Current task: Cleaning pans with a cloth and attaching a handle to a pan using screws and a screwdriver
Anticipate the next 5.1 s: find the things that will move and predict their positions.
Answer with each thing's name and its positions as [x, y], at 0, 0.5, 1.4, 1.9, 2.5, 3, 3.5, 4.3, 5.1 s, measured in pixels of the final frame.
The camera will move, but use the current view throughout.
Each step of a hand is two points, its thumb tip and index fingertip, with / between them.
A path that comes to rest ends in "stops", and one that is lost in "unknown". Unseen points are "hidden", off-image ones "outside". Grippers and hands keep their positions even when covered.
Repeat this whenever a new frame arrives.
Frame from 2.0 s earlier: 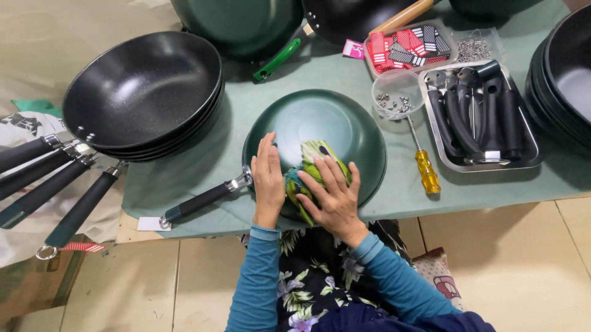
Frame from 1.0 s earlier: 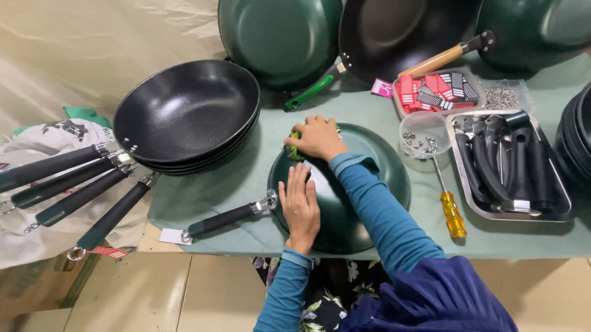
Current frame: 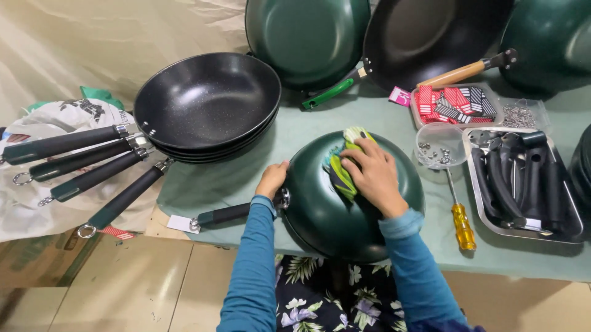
green wok with speckled interior and long handle: [351, 196] [349, 190] [362, 156] [362, 185] [359, 179] [356, 174] [352, 172] stops
green patterned cloth: [345, 164] [397, 231] [410, 211] [443, 223] [433, 225] [419, 238] [427, 186] [191, 200] [300, 192]
left hand: [289, 161]/[286, 171] [281, 160]/[284, 171] [260, 146]/[276, 173] [289, 202]/[295, 216] [312, 225]/[302, 223] [292, 206]/[294, 202] [220, 201]/[225, 192] [217, 207]/[224, 195] [251, 203]/[246, 184]
right hand: [343, 161]/[341, 156] [401, 231]/[402, 215] [433, 202]/[429, 189] [487, 203]/[443, 189] [432, 207]/[444, 192] [420, 222]/[432, 210] [421, 191]/[448, 167] [184, 221]/[159, 213] [302, 210]/[289, 190]

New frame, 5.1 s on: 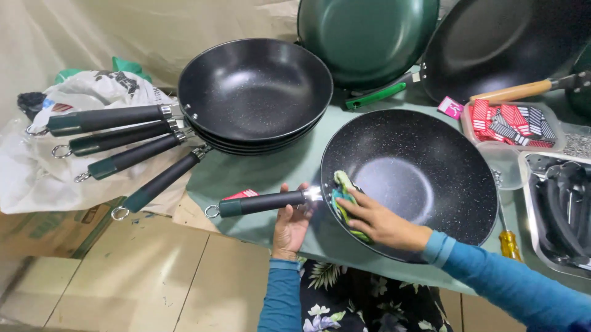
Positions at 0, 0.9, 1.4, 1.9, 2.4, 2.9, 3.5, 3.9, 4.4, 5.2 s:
green patterned cloth: [347, 203] [385, 117] [385, 188] [357, 204] [337, 185] [456, 219] [457, 152] [357, 164] [419, 109] [540, 235]
left hand: [291, 207]/[286, 186] [287, 212]/[284, 191] [285, 211]/[283, 190] [285, 210]/[283, 190] [284, 209]/[283, 189] [314, 211]/[317, 199] [352, 215]/[334, 191] [352, 217]/[336, 193] [353, 216]/[335, 192] [350, 213]/[331, 190]
right hand: [348, 222]/[335, 199] [395, 144]/[363, 126] [382, 216]/[364, 192] [353, 225]/[339, 207] [323, 194]/[322, 172] [429, 237]/[431, 232] [450, 177]/[440, 169] [352, 192]/[338, 168] [415, 128]/[392, 110] [537, 248]/[545, 223]

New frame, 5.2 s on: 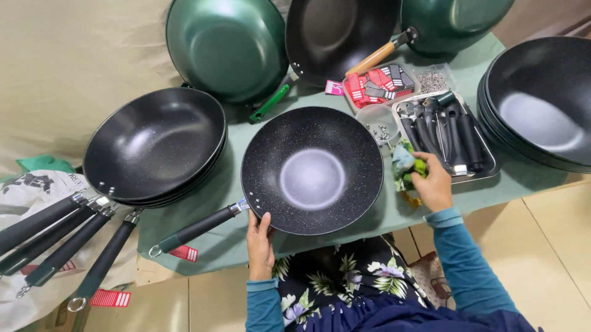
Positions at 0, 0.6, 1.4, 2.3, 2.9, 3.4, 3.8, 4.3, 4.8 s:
green wok with speckled interior and long handle: [311, 172] [316, 170] [312, 178] [172, 113] [168, 137] [170, 139] [168, 139] [164, 138] [161, 142]
green patterned cloth: [406, 168] [390, 184] hidden [384, 181] stops
left hand: [268, 213]/[253, 200] [248, 216]/[243, 208] [195, 249]/[207, 249] [23, 214]/[42, 211] [40, 227]/[58, 226] [58, 228]/[70, 224] [157, 199]/[132, 210] [187, 192]/[152, 204] [256, 175]/[220, 174]
right hand: [415, 176]/[415, 155] [389, 179]/[392, 164] [375, 195]/[375, 168] [232, 115]/[224, 109] [223, 123]/[217, 122] [227, 118]/[229, 116] [223, 120]/[226, 113] [218, 135]/[229, 127] [276, 136]/[277, 126]

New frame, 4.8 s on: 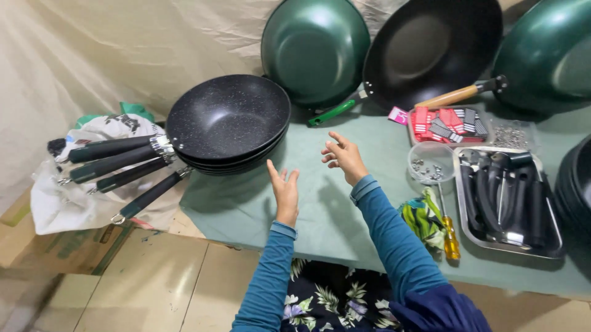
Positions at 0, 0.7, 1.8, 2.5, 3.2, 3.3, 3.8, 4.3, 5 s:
green wok without a handle: hidden outside outside [531, 168] [419, 165] [401, 163] [333, 195] [340, 191] [344, 187]
left hand: [297, 172]/[267, 161] [566, 203]/[551, 186] outside [444, 235]/[415, 218] [409, 249]/[415, 248] [401, 244]/[403, 254] [350, 258]/[357, 253] [321, 236]/[327, 240] [297, 208]/[301, 212]
right hand: [327, 143]/[331, 134] outside outside outside [392, 138]/[384, 134] [357, 143]/[352, 141] [271, 201]/[267, 199] [331, 197]/[327, 191] [390, 204]/[369, 187]

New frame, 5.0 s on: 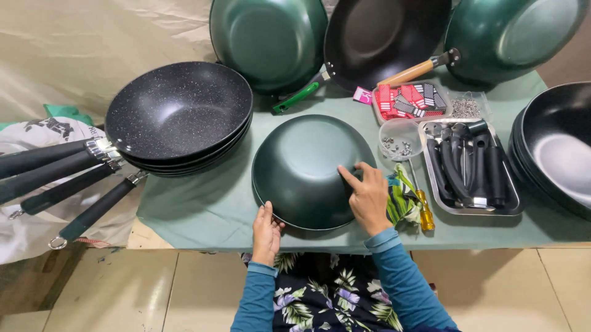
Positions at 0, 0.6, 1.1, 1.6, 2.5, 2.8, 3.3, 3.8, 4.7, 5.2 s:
green patterned cloth: [401, 198] [401, 198] [401, 198] [388, 192] [338, 217] [339, 220] [331, 224] [325, 226] [333, 225] [333, 225]
green wok without a handle: [315, 172] [313, 172] [313, 171] [312, 169] [307, 155] [315, 160] [313, 160] [313, 162] [320, 163] [320, 163]
left hand: [268, 200]/[273, 203] [268, 201]/[271, 201] [267, 201]/[271, 201] [262, 194]/[265, 197] [248, 160]/[248, 157] [255, 162]/[254, 158] [251, 166]/[250, 164] [253, 170]/[252, 164] [328, 159]/[329, 143] [479, 193]/[478, 177]
right hand: [363, 183]/[340, 168] [356, 183]/[338, 174] [353, 180]/[347, 183] [379, 194]/[386, 192] [340, 220]/[348, 216] [341, 214]/[348, 216] [339, 221]/[340, 214] [332, 224]/[333, 214] [436, 200]/[433, 193] [490, 186]/[498, 175]

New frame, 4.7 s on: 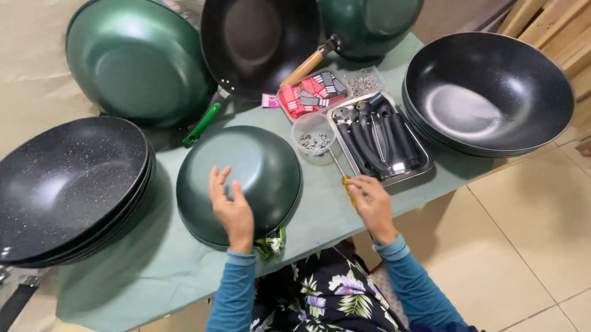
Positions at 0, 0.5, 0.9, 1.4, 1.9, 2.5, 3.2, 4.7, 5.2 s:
curved black pan handle: [364, 148] [364, 148] [364, 148] [364, 148] [364, 148] [364, 148] [364, 148] [392, 166] [375, 174]
left hand: [235, 184]/[228, 169] [389, 165]/[385, 150] [386, 169]/[382, 150] [363, 152]/[356, 141] [375, 156]/[368, 144] [392, 182]/[397, 176] [390, 189]/[378, 179] [382, 190]/[377, 183] [373, 192]/[370, 186]
right hand: [352, 187]/[347, 181] [402, 152]/[406, 139] [383, 146]/[399, 131] [392, 151]/[402, 124] [405, 138]/[410, 125] [386, 153]/[392, 132] [372, 163]/[385, 152] [395, 186]/[400, 177] [385, 199]/[384, 186]

